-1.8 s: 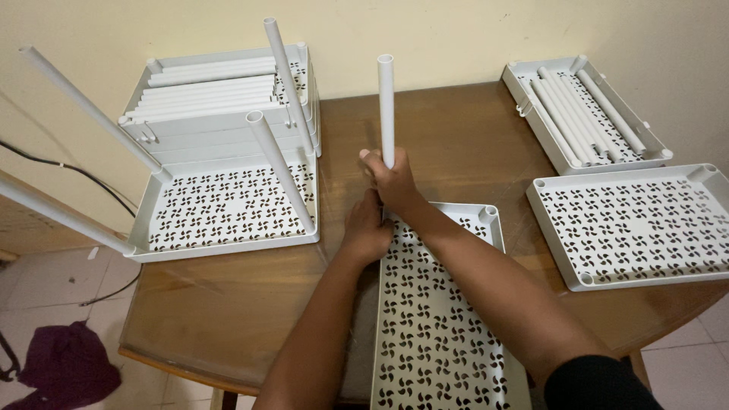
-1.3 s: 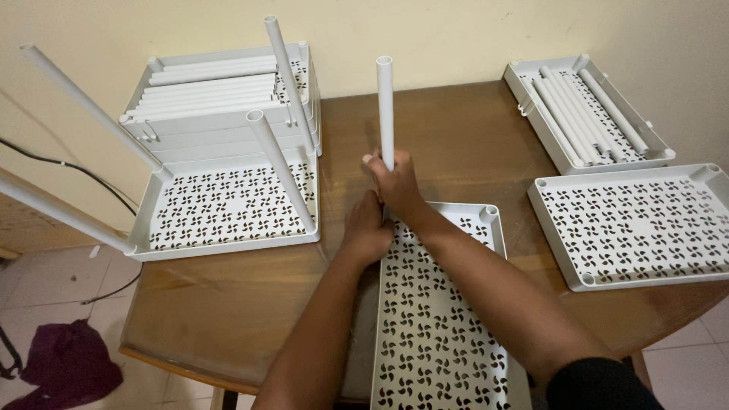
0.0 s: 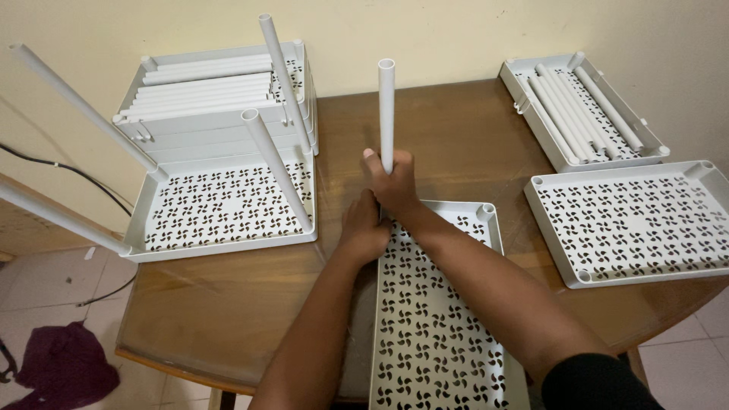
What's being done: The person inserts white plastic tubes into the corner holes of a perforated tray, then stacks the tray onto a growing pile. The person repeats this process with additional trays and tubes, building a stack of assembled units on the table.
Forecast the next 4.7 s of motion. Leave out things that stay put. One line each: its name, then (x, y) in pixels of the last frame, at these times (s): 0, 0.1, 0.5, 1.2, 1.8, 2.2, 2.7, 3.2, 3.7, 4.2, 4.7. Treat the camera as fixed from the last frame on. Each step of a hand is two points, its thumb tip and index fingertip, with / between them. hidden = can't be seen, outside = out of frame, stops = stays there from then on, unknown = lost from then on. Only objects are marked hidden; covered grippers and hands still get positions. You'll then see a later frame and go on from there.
white plastic tube: (386, 133) (388, 133) (369, 119) (385, 90) (351, 123) (396, 62) (532, 53) (559, 118) (558, 111) hidden hidden
white perforated plastic tray: (440, 317) (439, 317) (438, 315) (438, 312) (437, 311) (437, 301) (435, 287) (438, 287) (428, 281) stops
left hand: (384, 220)/(376, 204) (385, 218)/(376, 202) (388, 214)/(380, 196) (385, 218)/(378, 197) (384, 219)/(377, 196) (382, 218)/(398, 195) (385, 206)/(393, 180) (425, 228)/(438, 224) (417, 236)/(426, 228) (411, 228)/(420, 219) (416, 227)/(422, 221)
right hand: (368, 153)/(373, 175) (369, 151)/(377, 175) (361, 149)/(369, 174) (391, 120)/(388, 142) (372, 151)/(376, 158) (402, 107)/(401, 103) (542, 97)/(545, 90) (570, 142)/(578, 131) (493, 144)/(498, 138) (438, 195)/(434, 173) (449, 188)/(451, 170)

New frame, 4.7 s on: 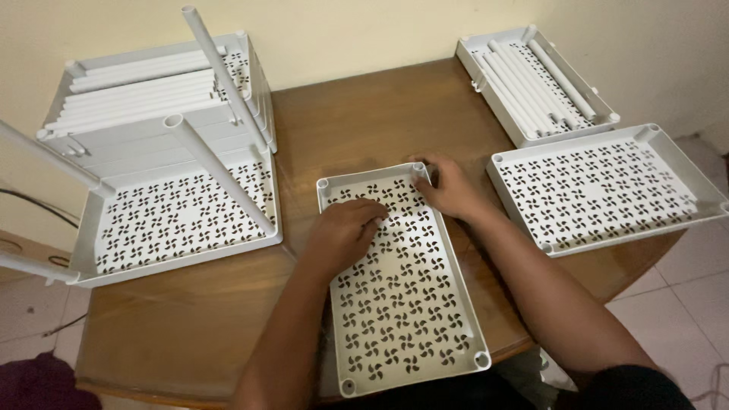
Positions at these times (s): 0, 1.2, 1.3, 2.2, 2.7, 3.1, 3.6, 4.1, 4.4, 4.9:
white perforated plastic tray: (394, 273) (495, 190) (513, 194) (583, 191) (581, 198) (585, 193) (589, 188) (582, 182) stops
left hand: (377, 221)/(383, 214) (397, 182)/(395, 174) (415, 177)/(416, 169) (509, 133)/(518, 141) (501, 143)/(512, 150) (504, 141)/(509, 150) (502, 143)/(505, 145) (446, 184)/(456, 180) (392, 218)/(400, 216) (231, 233)/(228, 226)
right hand: (409, 178)/(410, 159) (637, 153)/(639, 148) (658, 156)/(658, 152) (728, 188)/outside (726, 188)/(725, 191) outside/(718, 182) outside (535, 166)/(532, 156) (430, 199)/(429, 188) (315, 246)/(316, 231)

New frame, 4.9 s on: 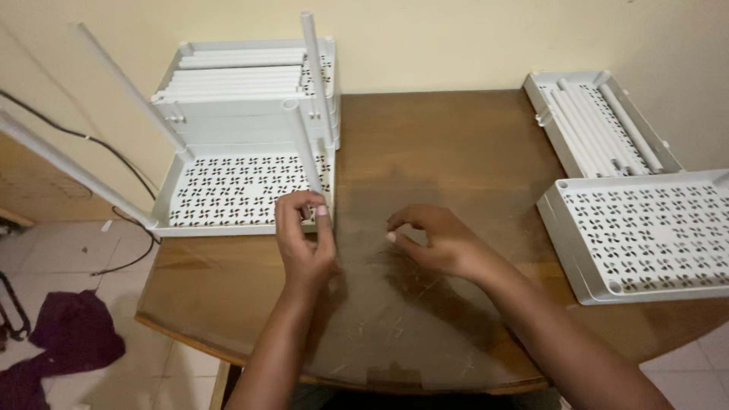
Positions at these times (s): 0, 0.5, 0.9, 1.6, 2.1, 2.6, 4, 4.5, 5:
white perforated plastic tray: (251, 191) (263, 186) (297, 208) (368, 216) (367, 216) (368, 218) (359, 215) stops
white plastic tube: (306, 157) (312, 158) (381, 185) (517, 167) (515, 167) (514, 166) (506, 166) (501, 162) (500, 168)
white plastic tube: (319, 80) (319, 80) (370, 91) (454, 86) stops
left hand: (319, 209)/(319, 202) (327, 222)/(323, 211) (365, 247)/(367, 233) (451, 248)/(459, 202) (466, 252)/(467, 199) (466, 247)/(472, 214) (455, 246)/(463, 216) stops
right hand: (392, 238)/(392, 225) (319, 220)/(323, 175) (365, 206)/(363, 210) (493, 174)/(483, 199) (485, 169)/(480, 206) (485, 169)/(485, 205) (482, 166)/(473, 191) (473, 168)/(474, 199) (472, 174)/(465, 192)

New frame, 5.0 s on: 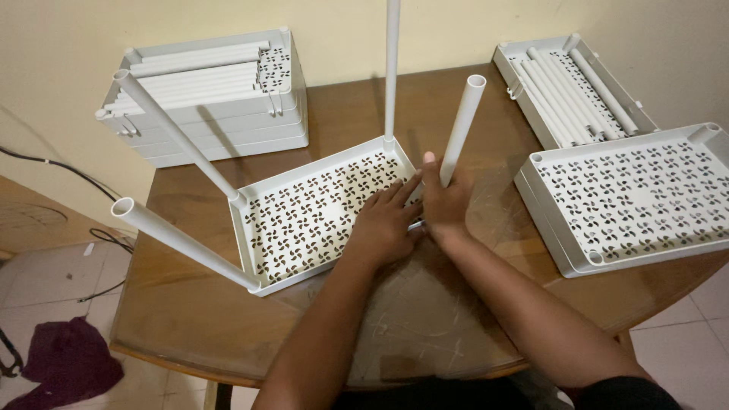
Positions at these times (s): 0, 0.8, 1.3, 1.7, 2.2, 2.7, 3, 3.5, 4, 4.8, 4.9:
right hand: (429, 158)/(425, 178) (424, 156)/(428, 190) (419, 167)/(434, 195) (423, 159)/(421, 180) (416, 161)/(422, 189) (420, 168)/(433, 198) (422, 164)/(426, 187) (421, 161)/(419, 182) (416, 174)/(425, 198) (423, 174)/(426, 188) (423, 170)/(425, 191)

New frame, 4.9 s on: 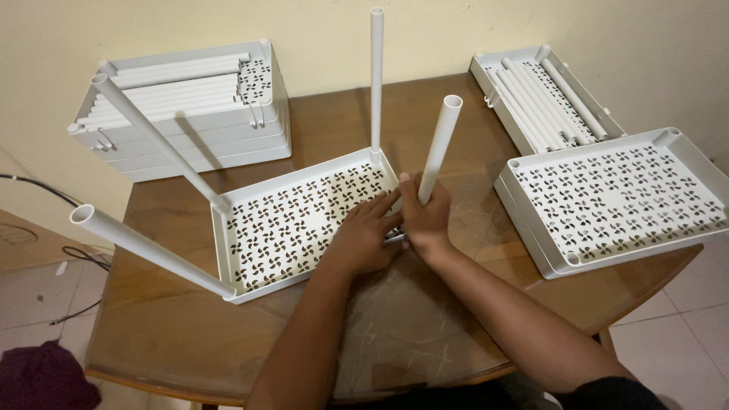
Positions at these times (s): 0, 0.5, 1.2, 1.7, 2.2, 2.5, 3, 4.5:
white perforated plastic tray: (318, 222) (317, 220) (313, 222) (312, 221) (311, 225) (311, 224) (312, 235) (318, 247)
white plastic tube: (433, 165) (434, 154) (455, 84) (518, 76) (526, 87) (530, 98) hidden hidden
white plastic tube: (377, 80) (377, 80) (377, 80) (377, 80) (377, 80) (377, 80) (389, 100) (394, 113)
left hand: (401, 249)/(408, 213) (405, 248)/(409, 213) (404, 251)/(417, 204) (403, 249)/(416, 203) (403, 251)/(415, 203) (410, 245)/(417, 207) (383, 205)/(383, 202) (395, 223)/(379, 173)
right hand: (406, 178)/(408, 199) (405, 175)/(408, 199) (469, 137)/(462, 128) (536, 111)/(540, 96) (532, 129)/(545, 102) (462, 122)/(470, 113) (377, 126)/(374, 136) (381, 140)/(382, 160)

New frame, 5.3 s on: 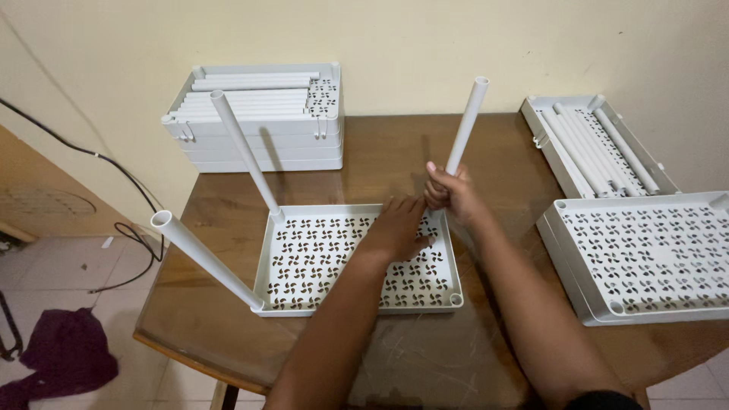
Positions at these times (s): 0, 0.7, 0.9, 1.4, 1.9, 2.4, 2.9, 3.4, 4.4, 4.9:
right hand: (430, 165)/(448, 189) (436, 161)/(442, 189) (431, 169)/(449, 190) (437, 167)/(432, 184) (434, 162)/(439, 188) (428, 165)/(444, 190) (434, 162)/(428, 188) (430, 160)/(439, 192) (437, 160)/(437, 191) (437, 165)/(448, 194)

